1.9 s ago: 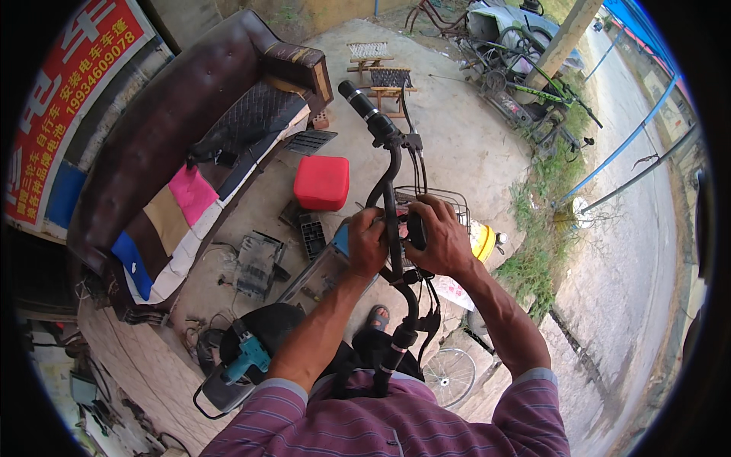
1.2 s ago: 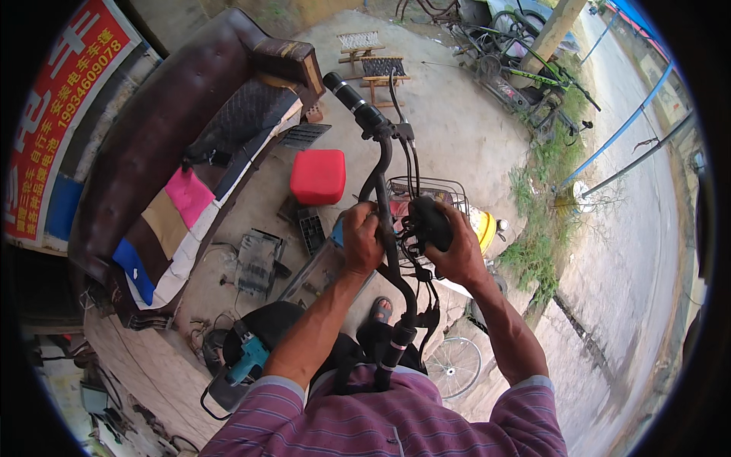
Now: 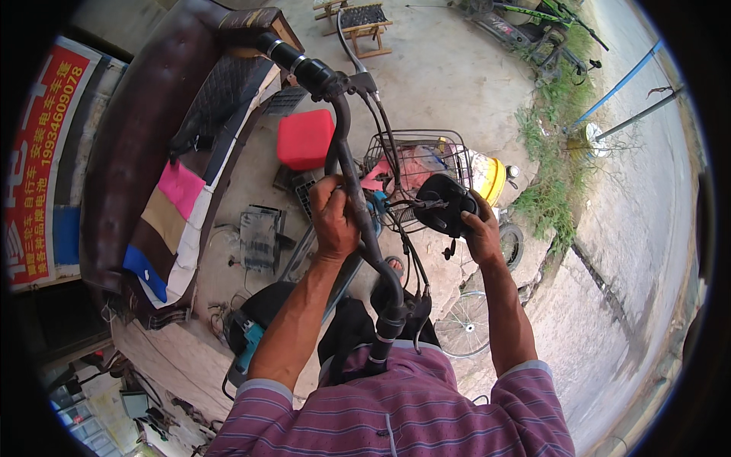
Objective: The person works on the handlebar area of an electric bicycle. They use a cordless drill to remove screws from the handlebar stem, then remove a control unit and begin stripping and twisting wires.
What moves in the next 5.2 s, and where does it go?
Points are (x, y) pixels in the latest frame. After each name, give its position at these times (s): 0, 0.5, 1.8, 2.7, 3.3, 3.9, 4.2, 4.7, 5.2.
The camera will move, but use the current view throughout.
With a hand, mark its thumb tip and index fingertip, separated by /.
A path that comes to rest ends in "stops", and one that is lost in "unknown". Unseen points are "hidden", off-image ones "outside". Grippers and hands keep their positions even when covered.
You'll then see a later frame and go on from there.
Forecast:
black control unit with wires: (444, 206) (438, 211) (429, 205) (440, 198) (437, 197) (440, 201) (438, 194) (441, 197) (438, 190)
left hand: (356, 197)/(352, 188) (356, 196)/(351, 188) (343, 207)/(342, 191) (427, 199)/(424, 190) (427, 199)/(420, 194) (425, 200)/(417, 191) (434, 198)/(429, 186) (421, 190)/(418, 185) (409, 185)/(410, 178)
right hand: (465, 214)/(467, 191) (459, 219)/(460, 198) (443, 210)/(436, 199) (442, 215)/(441, 198) (441, 213)/(440, 195) (446, 217)/(444, 200) (443, 210)/(441, 195) (450, 210)/(445, 195) (450, 203)/(446, 184)

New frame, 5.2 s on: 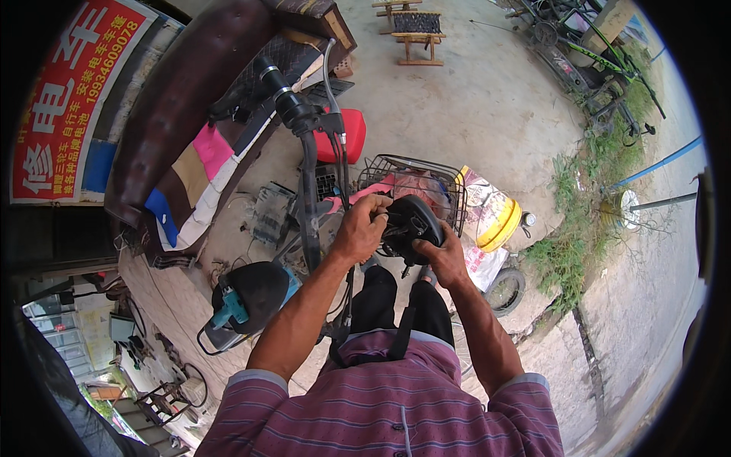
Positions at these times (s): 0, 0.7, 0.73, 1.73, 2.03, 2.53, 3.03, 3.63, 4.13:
black control unit with wires: (411, 227) (414, 228) (414, 227) (420, 223) (423, 227) (422, 221) (418, 215) (422, 215) (409, 220)
left hand: (383, 215)/(387, 208) (390, 220)/(383, 213) (389, 217)/(381, 212) (381, 209)/(384, 194) (375, 214)/(381, 203) (404, 234)/(398, 224) (395, 225)/(390, 219) (386, 237)/(386, 228) (387, 268)/(390, 255)
right hand: (417, 244)/(425, 222) (418, 245)/(424, 226) (417, 243)/(425, 224) (425, 243)/(434, 222) (428, 245)/(437, 227) (423, 239)/(435, 221) (421, 231)/(435, 221) (432, 233)/(439, 217) (419, 243)/(430, 216)

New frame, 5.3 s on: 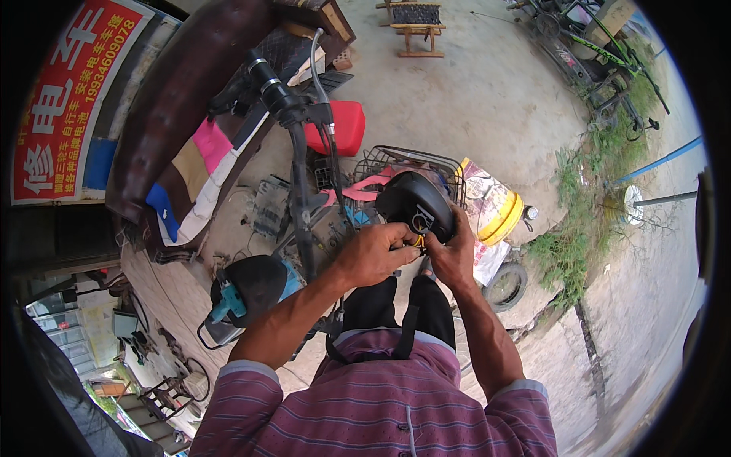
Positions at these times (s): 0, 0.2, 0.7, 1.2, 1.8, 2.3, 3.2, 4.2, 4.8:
black control unit with wires: (416, 206) (423, 217) (438, 208) (434, 213) (434, 207) (426, 217) (414, 219) (431, 293) (450, 305)
left hand: (414, 251)/(410, 241) (391, 260)/(389, 252) (399, 241)/(397, 221) (390, 248)/(389, 246) (391, 273)/(397, 262) (395, 234)/(395, 230) (405, 232)/(399, 222) (409, 248)/(410, 234) (245, 317)/(250, 313)
right hand: (427, 233)/(445, 203) (433, 240)/(449, 212) (446, 229)/(460, 210) (443, 237)/(462, 209) (445, 232)/(465, 204) (437, 227)/(447, 218) (430, 225)/(441, 214) (430, 260)/(428, 258) (433, 254)/(438, 253)

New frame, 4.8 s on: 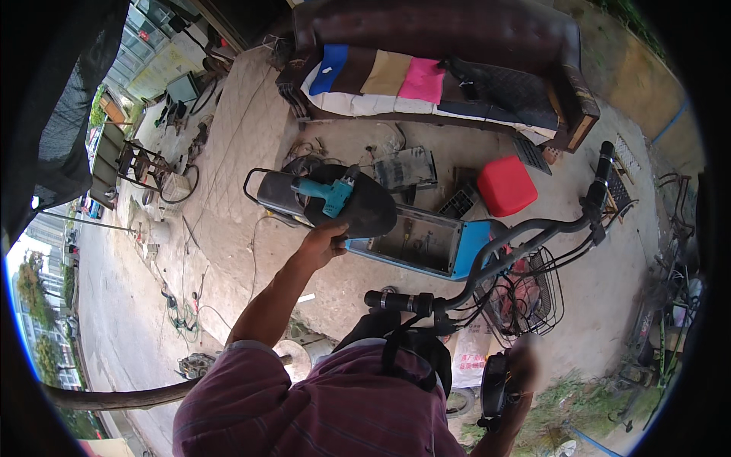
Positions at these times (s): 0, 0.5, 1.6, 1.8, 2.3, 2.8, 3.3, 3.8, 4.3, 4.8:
black control unit with wires: (496, 386) (471, 392) (473, 375) (475, 380) (477, 387) (472, 375) (470, 378) (472, 377) (470, 382) (469, 383)
left hand: (343, 224)/(347, 225) (324, 175)/(326, 170) (325, 170)/(324, 161) (379, 193)/(386, 185) (507, 359)/(505, 349) (501, 341)/(499, 343) (500, 342)/(501, 343) (497, 339)/(497, 340) (495, 342)/(496, 345) (492, 346)/(493, 346)
right hand: (525, 350)/(527, 352) (517, 349)/(512, 357) (518, 348)/(515, 342) (512, 347)/(509, 342) (505, 364)/(506, 349) (503, 359)/(504, 349) (498, 354)/(497, 347) (504, 351)/(501, 347) (493, 355)/(494, 351) (493, 355)/(494, 354)

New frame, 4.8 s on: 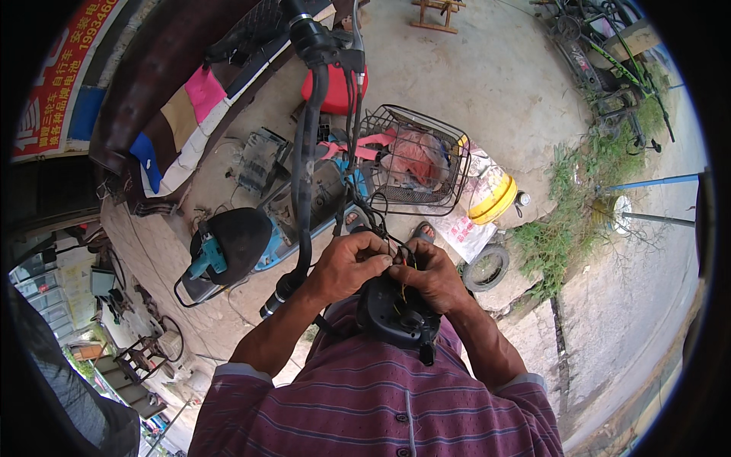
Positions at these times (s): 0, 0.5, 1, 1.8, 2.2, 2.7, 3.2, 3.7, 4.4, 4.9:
left hand: (386, 260)/(390, 256) (384, 259)/(387, 255) (388, 261)/(386, 257) (375, 265)/(371, 270) (377, 264)/(374, 268) (377, 266)/(377, 267) (374, 262)/(375, 264) stops

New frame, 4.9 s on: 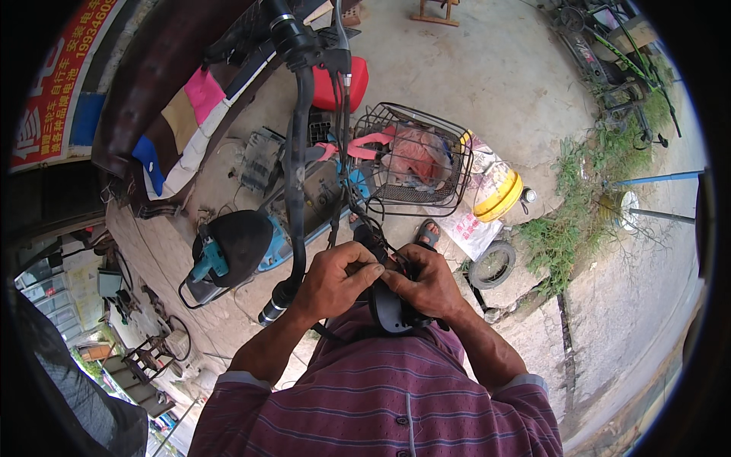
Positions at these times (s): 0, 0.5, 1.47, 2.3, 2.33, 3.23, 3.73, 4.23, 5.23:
black control unit with wires: (400, 306) (393, 307) (389, 311) (386, 314) (386, 314) (381, 316) (388, 317) (383, 316) (398, 305)
left hand: (378, 267)/(372, 267) (365, 264)/(360, 273) (370, 259)/(375, 255) (375, 266)/(375, 261) (374, 267)/(373, 263) (360, 290)/(354, 291) (359, 289)/(352, 290) (351, 288)/(342, 289) (392, 307)/(377, 310)
right hand: (384, 278)/(392, 271) (372, 280)/(386, 273) (387, 264)/(385, 270) (391, 260)/(382, 272) (391, 260)/(382, 272) (368, 277)/(367, 282) (369, 284)/(369, 286) (360, 283)/(361, 286) (381, 242)/(383, 254)

